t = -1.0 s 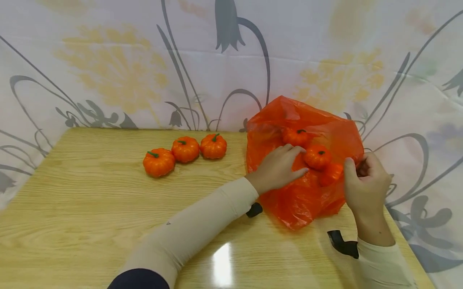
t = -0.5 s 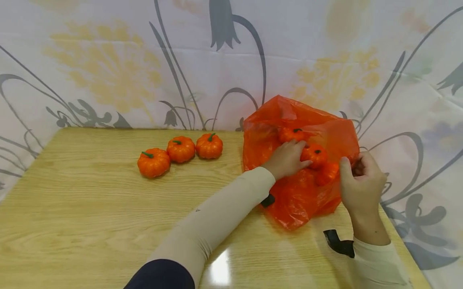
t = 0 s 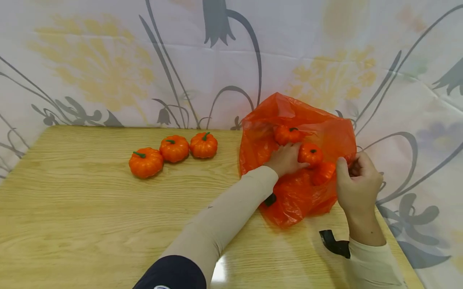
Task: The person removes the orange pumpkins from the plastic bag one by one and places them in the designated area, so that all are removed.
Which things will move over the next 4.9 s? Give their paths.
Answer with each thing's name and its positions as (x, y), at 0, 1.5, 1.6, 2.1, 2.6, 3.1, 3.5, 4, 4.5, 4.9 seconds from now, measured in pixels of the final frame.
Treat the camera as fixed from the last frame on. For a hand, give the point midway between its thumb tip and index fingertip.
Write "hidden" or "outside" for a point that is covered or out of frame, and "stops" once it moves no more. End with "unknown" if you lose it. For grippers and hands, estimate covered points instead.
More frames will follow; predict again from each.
small orange pumpkin: (310, 155) (309, 147) (308, 147) (295, 149) (282, 154) (255, 159) (223, 167) (197, 168) (182, 172) (177, 171)
left hand: (308, 154) (305, 150) (303, 149) (293, 148) (279, 153) (252, 157) (222, 165) (196, 169) (181, 172) (176, 170)
right hand: (344, 161) (340, 161) (340, 161) (337, 162) (335, 162) (334, 162) (331, 163) stops

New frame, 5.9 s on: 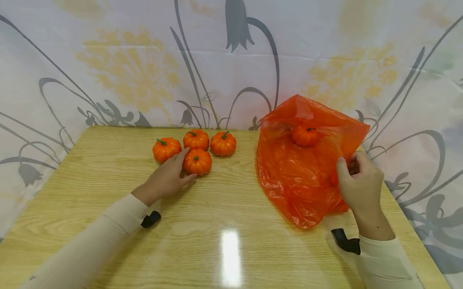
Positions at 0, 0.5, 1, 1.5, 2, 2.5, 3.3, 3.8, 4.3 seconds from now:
small orange pumpkin: (305, 135) (305, 135) (305, 135) (305, 135) (305, 135) (307, 134) (310, 136) (311, 137) (313, 141)
left hand: (194, 161) (207, 161) (245, 165) (284, 164) (309, 153) (310, 140) (308, 138) (310, 138) (311, 141)
right hand: (344, 162) (349, 160) (353, 159) (352, 159) (354, 159) (357, 159) (357, 159) (353, 159) (351, 159)

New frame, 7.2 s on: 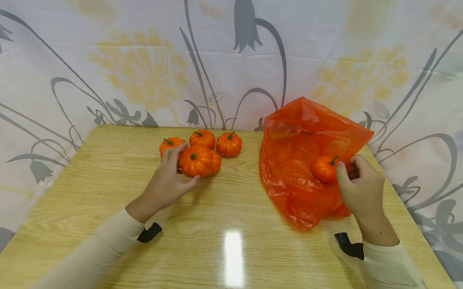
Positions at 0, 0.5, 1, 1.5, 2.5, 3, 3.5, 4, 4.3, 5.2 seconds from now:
small orange pumpkin: (196, 161) (180, 163) (173, 167) (174, 164) stops
left hand: (197, 160) (181, 162) (174, 166) (176, 162) (178, 159) (177, 154) (225, 150) (300, 154) (322, 156) (331, 169)
right hand: (344, 167) (343, 167) (344, 167) (347, 167) (351, 166) (353, 165) (357, 167) (364, 173) (367, 173) (368, 172)

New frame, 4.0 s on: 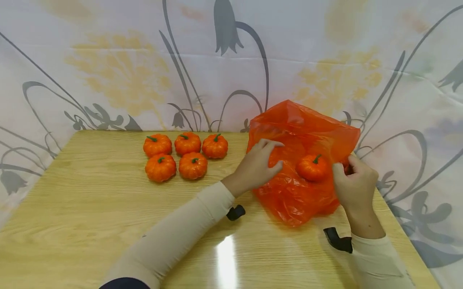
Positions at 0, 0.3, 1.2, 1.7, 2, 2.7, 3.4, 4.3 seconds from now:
small orange pumpkin: (313, 168) (313, 168) (317, 166) (315, 164) (309, 158) (272, 159) (187, 149) (128, 158)
left hand: (285, 154) (306, 155) (315, 167) (313, 166) (307, 160) (273, 157) (190, 147) (131, 156)

